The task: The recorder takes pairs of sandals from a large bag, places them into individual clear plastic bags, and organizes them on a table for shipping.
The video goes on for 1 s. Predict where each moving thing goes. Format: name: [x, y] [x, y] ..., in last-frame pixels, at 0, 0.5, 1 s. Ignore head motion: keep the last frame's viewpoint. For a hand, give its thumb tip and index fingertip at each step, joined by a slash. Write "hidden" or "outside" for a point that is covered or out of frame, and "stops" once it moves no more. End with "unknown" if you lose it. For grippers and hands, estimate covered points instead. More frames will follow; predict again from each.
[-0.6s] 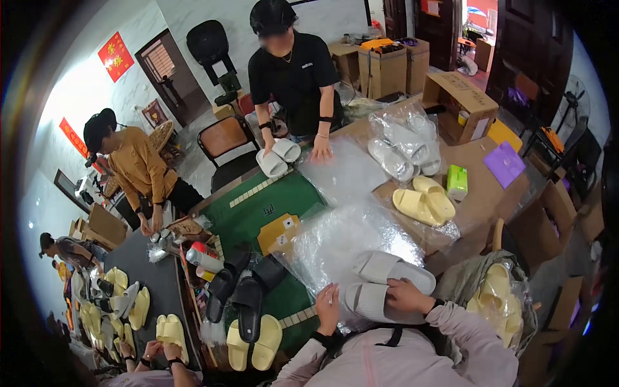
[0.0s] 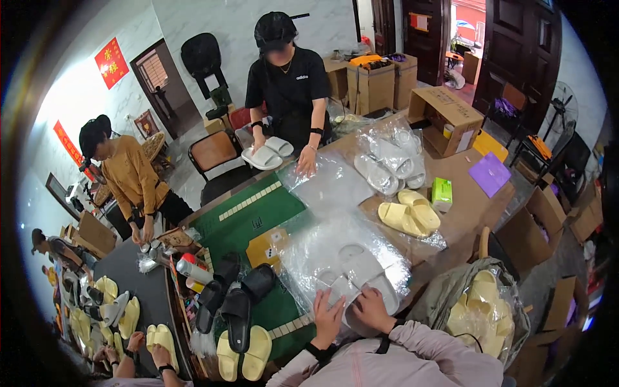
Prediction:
pair of light gray sandals: [360, 288] [361, 263] [349, 269]
left hand: [341, 307]/[345, 298] [361, 310]/[366, 301] [333, 295]/[336, 292]
right hand: [355, 307]/[359, 301] [360, 283]/[366, 276] [353, 286]/[345, 270]

